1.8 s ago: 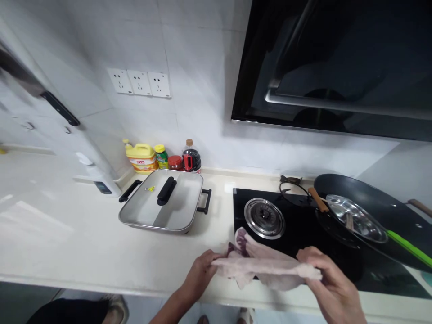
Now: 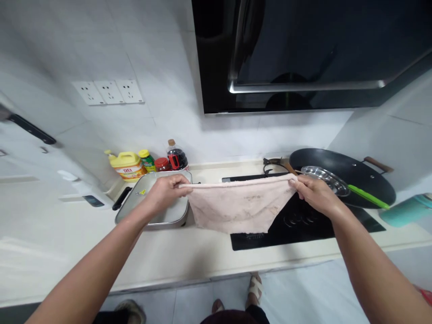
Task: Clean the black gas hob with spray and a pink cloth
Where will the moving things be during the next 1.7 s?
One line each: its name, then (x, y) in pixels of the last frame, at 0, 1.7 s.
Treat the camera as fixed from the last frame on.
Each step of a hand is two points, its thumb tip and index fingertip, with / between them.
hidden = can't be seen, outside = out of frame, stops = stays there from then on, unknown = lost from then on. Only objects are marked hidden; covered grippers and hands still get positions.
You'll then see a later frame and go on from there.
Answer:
pink cloth: (238, 205) (238, 231)
left hand: (192, 189)/(187, 191) (204, 231)/(206, 219)
right hand: (289, 180)/(296, 193) (269, 221)/(272, 218)

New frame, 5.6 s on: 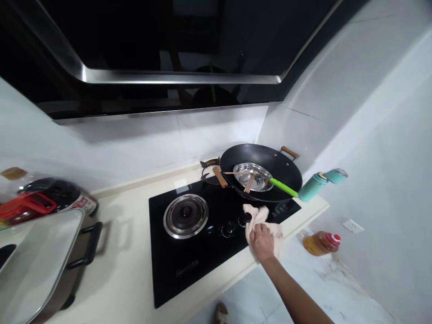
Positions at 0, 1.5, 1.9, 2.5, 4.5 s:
pink cloth: (262, 230) hidden (221, 208) (229, 208) (270, 219)

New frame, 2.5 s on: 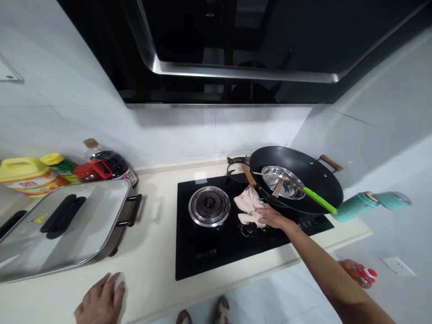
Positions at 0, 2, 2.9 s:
pink cloth: (251, 207) (294, 229) (149, 290)
right hand: (260, 221)/(257, 212) (300, 242)/(298, 229) (153, 298)/(154, 279)

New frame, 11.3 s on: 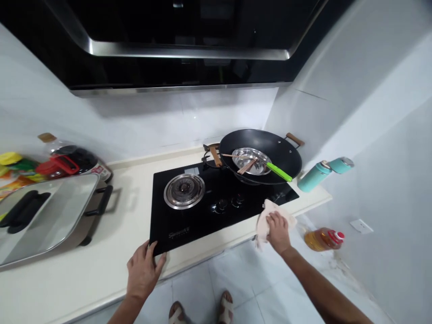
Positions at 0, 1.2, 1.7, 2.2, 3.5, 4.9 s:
pink cloth: (273, 221) (294, 212) (302, 200) hidden (205, 215) (211, 223)
right hand: (267, 233)/(263, 218) (296, 217)/(291, 207) (311, 193)/(308, 193) unknown

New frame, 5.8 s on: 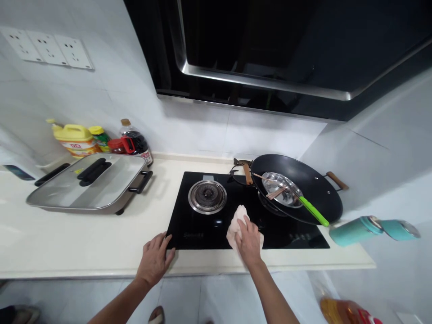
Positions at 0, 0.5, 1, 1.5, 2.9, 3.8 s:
pink cloth: (242, 229) (258, 263) (261, 236) (282, 239) (252, 212) (230, 211)
right hand: (240, 234)/(236, 222) (261, 256)/(260, 244) (260, 233)/(261, 221) (282, 237)/(285, 227) (251, 223)/(246, 218) (226, 226)/(222, 219)

